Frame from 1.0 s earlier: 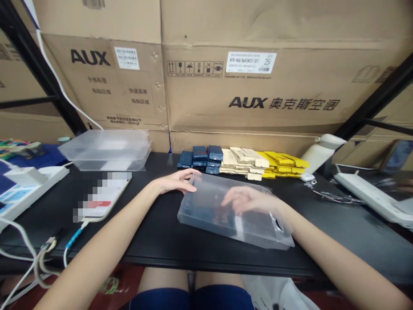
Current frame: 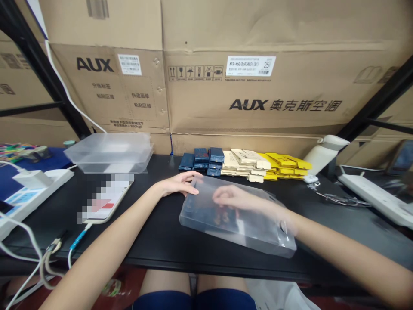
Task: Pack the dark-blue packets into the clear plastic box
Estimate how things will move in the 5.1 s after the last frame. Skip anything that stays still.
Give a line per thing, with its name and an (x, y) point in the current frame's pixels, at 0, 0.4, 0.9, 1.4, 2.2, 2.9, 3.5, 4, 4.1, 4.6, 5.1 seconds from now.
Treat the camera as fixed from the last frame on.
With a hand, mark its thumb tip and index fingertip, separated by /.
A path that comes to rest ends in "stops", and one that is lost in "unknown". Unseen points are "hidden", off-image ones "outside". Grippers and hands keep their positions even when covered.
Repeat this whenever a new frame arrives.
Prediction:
clear plastic box: (235, 216) (235, 216) (234, 215) (237, 218) (239, 216) (241, 217) (239, 220) (236, 214) (228, 206) (221, 199) (222, 198)
dark-blue packet: (221, 216) (219, 215) (220, 207) (214, 203) (206, 201) (195, 205) (194, 204) (191, 199) (187, 195) (183, 191) (184, 190)
left hand: (198, 193)/(204, 179) (198, 193)/(203, 178) (197, 193)/(203, 179) (200, 194)/(205, 181) (202, 194)/(206, 180) (204, 196)/(208, 182) (207, 195)/(207, 182) (202, 191)/(203, 180) (197, 188)/(199, 178) (192, 183)/(192, 174) (188, 165)/(190, 167)
right hand: (216, 203)/(214, 202) (221, 213)/(216, 203) (224, 196)/(219, 196) (225, 189)/(214, 193) (215, 202)/(211, 185) (214, 221)/(201, 206) (213, 230)/(200, 201) (218, 202)/(208, 192) (224, 192)/(215, 188) (249, 184)/(250, 180) unknown

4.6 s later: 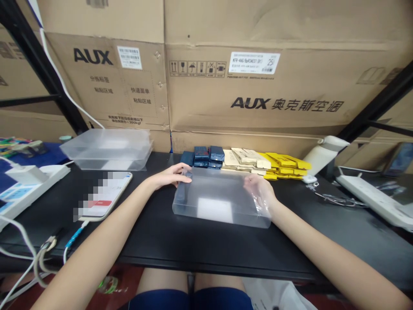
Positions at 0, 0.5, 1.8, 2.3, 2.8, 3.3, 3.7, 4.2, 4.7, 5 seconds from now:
left hand: (192, 181)/(192, 172) (188, 163)/(189, 165) (180, 163)/(181, 164) (184, 161)/(183, 162) (183, 159)/(183, 160) (184, 160)/(182, 160) (182, 164)/(179, 161) (183, 164)/(181, 160) (185, 164)/(182, 156) (185, 163)/(182, 154)

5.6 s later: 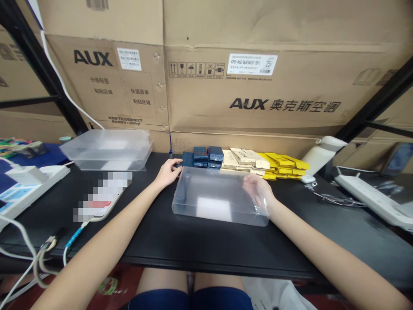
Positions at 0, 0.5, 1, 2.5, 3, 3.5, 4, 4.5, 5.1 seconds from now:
dark-blue packet: (187, 158) (187, 159) (183, 159) (174, 139) (190, 151) (192, 155) (196, 155) (199, 156) (207, 164)
left hand: (181, 168)/(183, 163) (183, 170)/(187, 161) (182, 171)/(183, 170) (176, 161)/(178, 142) (180, 162)/(186, 147) (180, 162)/(187, 163) (181, 162)/(182, 168) (187, 163)/(193, 158) (195, 167)/(190, 167)
right hand: (248, 183)/(250, 178) (247, 182)/(250, 178) (247, 182)/(250, 178) (247, 183)/(251, 178) (247, 183)/(250, 178) (247, 183)/(251, 179) (262, 176)/(267, 177) (256, 170)/(257, 171) (235, 179)/(241, 165)

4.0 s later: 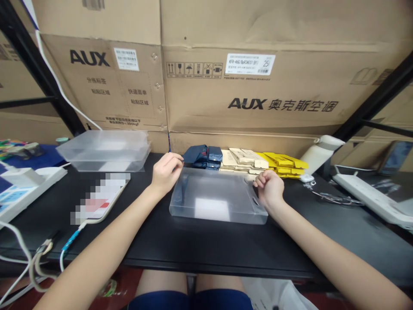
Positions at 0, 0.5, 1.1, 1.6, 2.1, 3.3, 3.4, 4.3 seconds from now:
dark-blue packet: (195, 155) (198, 156) (206, 164) (214, 174) (216, 179) (232, 169) (233, 168) (238, 169)
left hand: (180, 162)/(181, 168) (186, 163)/(192, 158) (194, 167)/(189, 167) (202, 177)/(192, 181) (204, 181)/(191, 185) (194, 173)/(186, 166) (194, 173)/(187, 167) (195, 175)/(190, 166)
right hand: (262, 175)/(266, 177) (255, 170)/(257, 171) (235, 178)/(240, 164) (231, 184)/(230, 177) (230, 185)/(228, 183) (237, 177)/(238, 168) (238, 175)/(239, 167) (246, 169)/(246, 167)

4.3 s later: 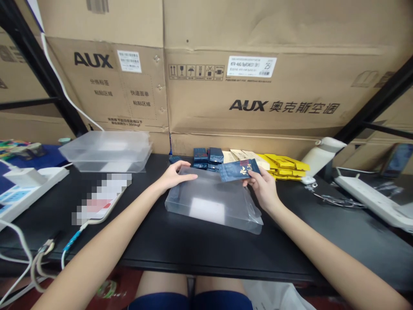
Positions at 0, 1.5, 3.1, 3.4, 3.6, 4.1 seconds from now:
clear plastic box: (214, 201) (213, 199) (211, 194) (211, 193) (210, 188) (209, 183)
dark-blue packet: (239, 171) (254, 176) (258, 181) (256, 181) (254, 181) (254, 174)
left hand: (196, 177)/(191, 167) (192, 177)/(188, 169) (189, 175)/(184, 168) (189, 174)/(184, 168) (187, 169)/(182, 165) (185, 164)/(181, 161)
right hand: (247, 171)/(247, 169) (262, 166)/(267, 173) (260, 168)/(259, 169) unknown

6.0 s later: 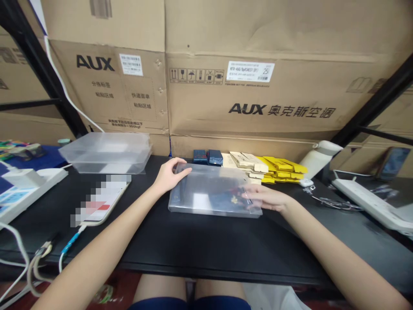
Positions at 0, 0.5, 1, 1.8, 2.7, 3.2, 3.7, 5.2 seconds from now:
clear plastic box: (215, 191) (232, 208) (229, 211) (231, 214) (233, 214) (222, 207) (216, 199) (215, 197)
dark-blue packet: hidden (188, 204) (186, 205) (185, 207) (188, 205) (179, 200) (176, 196) (176, 192)
dark-blue packet: (226, 200) (216, 202) (210, 201) (197, 205) (196, 206) (188, 200) (184, 195) (185, 192)
left hand: (191, 169)/(187, 165) (201, 176)/(199, 175) (200, 177)/(199, 177) (201, 179)/(199, 180) (207, 193)/(205, 181) (199, 187)/(196, 178) (195, 183)/(191, 174) (169, 158)/(170, 164)
right hand: (242, 195)/(232, 189) (234, 201)/(222, 187) (220, 209)/(214, 194) (217, 227)/(206, 208) (218, 211)/(203, 206) (228, 185)/(225, 186) unknown

